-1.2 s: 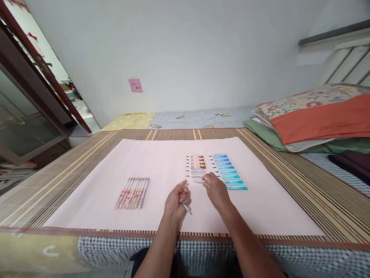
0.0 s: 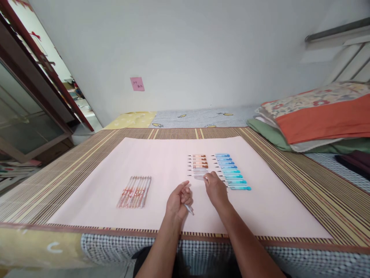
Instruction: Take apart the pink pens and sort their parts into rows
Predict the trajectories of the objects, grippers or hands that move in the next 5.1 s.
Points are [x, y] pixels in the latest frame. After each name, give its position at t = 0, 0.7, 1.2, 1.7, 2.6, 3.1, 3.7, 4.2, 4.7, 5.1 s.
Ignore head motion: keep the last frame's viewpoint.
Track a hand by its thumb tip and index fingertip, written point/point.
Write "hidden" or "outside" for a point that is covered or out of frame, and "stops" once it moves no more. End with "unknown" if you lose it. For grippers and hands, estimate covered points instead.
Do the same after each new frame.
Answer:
white pen refill: hidden [212, 172] [204, 179] [201, 181] stops
left hand: [187, 182]/[188, 182] [186, 182]/[187, 182] [186, 182]/[187, 182] [186, 182]/[187, 182] [185, 182]/[186, 182] [185, 182]/[186, 182] [184, 182]/[186, 182] [184, 182]/[186, 182] [185, 182]/[187, 183] [171, 176]/[183, 179]
right hand: [206, 179]/[204, 179] [214, 168]/[209, 172] [211, 171]/[208, 175] [207, 182]/[206, 183] [208, 182]/[210, 181] [207, 181]/[209, 181] [208, 181]/[210, 181] [207, 181]/[210, 180] [207, 181]/[210, 181] [201, 181]/[204, 183]

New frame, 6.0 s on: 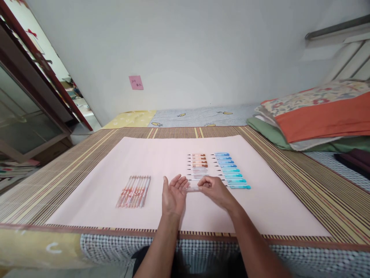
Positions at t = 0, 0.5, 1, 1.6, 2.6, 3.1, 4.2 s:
translucent pen cap: [194, 189] [203, 182] stops
left hand: [165, 176]/[178, 175] [168, 177]/[178, 176] [170, 178]/[178, 177] [171, 178]/[178, 177] [175, 178]/[174, 185] stops
right hand: [198, 188]/[198, 188] [211, 182]/[208, 183] [211, 182]/[208, 182] [208, 182]/[207, 184] [218, 174]/[217, 175] [218, 176]/[215, 174] [214, 180]/[209, 178]

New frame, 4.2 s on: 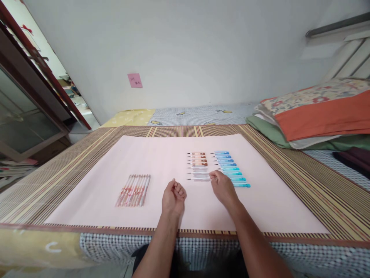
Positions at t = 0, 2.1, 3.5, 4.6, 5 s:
pale pink pen: [146, 190] [146, 190] hidden [205, 238] [207, 267]
left hand: [176, 178]/[174, 187] outside/[144, 277] unknown
right hand: [214, 178]/[209, 176] [229, 258]/[232, 265] [230, 250]/[230, 256] [211, 265]/[200, 254] [220, 270]/[210, 269]

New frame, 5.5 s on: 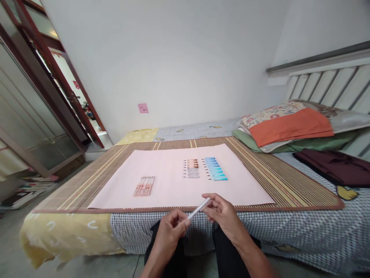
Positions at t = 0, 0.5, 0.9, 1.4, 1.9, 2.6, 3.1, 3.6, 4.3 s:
pale pink pen: [197, 210] [198, 213] [199, 212] [199, 204] [191, 169] [187, 173] [191, 175] stops
left hand: [192, 219]/[188, 225] [193, 220]/[193, 224] [194, 219]/[195, 225] [194, 208]/[191, 213] [187, 173]/[185, 173] [187, 175]/[186, 175] [188, 170]/[188, 182] [189, 172]/[187, 177] [187, 170]/[186, 177]
right hand: [201, 209]/[199, 201] [197, 212]/[193, 213] [195, 210]/[193, 214] [197, 201]/[194, 204] [189, 169]/[189, 174] [192, 172]/[193, 179] [196, 179]/[195, 178] [196, 177]/[195, 179] [198, 175]/[196, 176]

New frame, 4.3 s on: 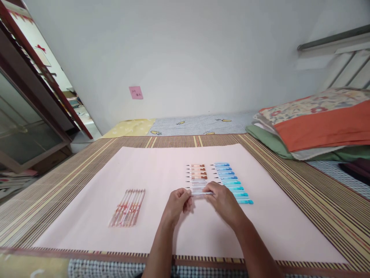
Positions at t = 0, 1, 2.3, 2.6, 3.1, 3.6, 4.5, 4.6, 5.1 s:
pale pink pen: [200, 194] [199, 188] [199, 185] [197, 186] [196, 184] [197, 190] [200, 197] stops
white pen refill: hidden hidden [186, 192] [183, 198] [181, 206] [183, 198] [177, 203] [176, 203] [180, 204]
left hand: [193, 189]/[190, 198] [187, 185]/[187, 198] [185, 185]/[185, 190] [186, 184]/[189, 187] [185, 183]/[186, 190] [186, 182]/[188, 189] [175, 180]/[179, 185] stops
right hand: [209, 195]/[205, 196] [213, 184]/[210, 185] [214, 187]/[212, 188] [198, 192]/[197, 195] [198, 188]/[196, 188] [206, 192]/[202, 194] [209, 198]/[208, 199] stops

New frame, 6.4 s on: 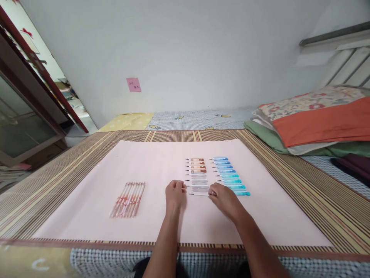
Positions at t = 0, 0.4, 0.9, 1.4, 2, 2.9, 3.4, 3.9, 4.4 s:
pale pink pen: [200, 191] [200, 191] [200, 191] [200, 191] [200, 191] [200, 191] [200, 191] [200, 196] [203, 198]
left hand: [183, 181]/[185, 184] [184, 187]/[187, 188] [205, 212]/[204, 197] [208, 209]/[202, 196] [208, 209]/[202, 196] [208, 207]/[201, 195] [205, 207]/[202, 197] [184, 193]/[188, 191] [192, 202]/[196, 201]
right hand: [213, 195]/[212, 198] [220, 193]/[218, 196] [216, 195]/[215, 198] [213, 194]/[213, 197] [214, 194]/[213, 197] [212, 194]/[212, 197] [212, 193]/[207, 193] [205, 197]/[199, 194] [211, 198]/[209, 198]

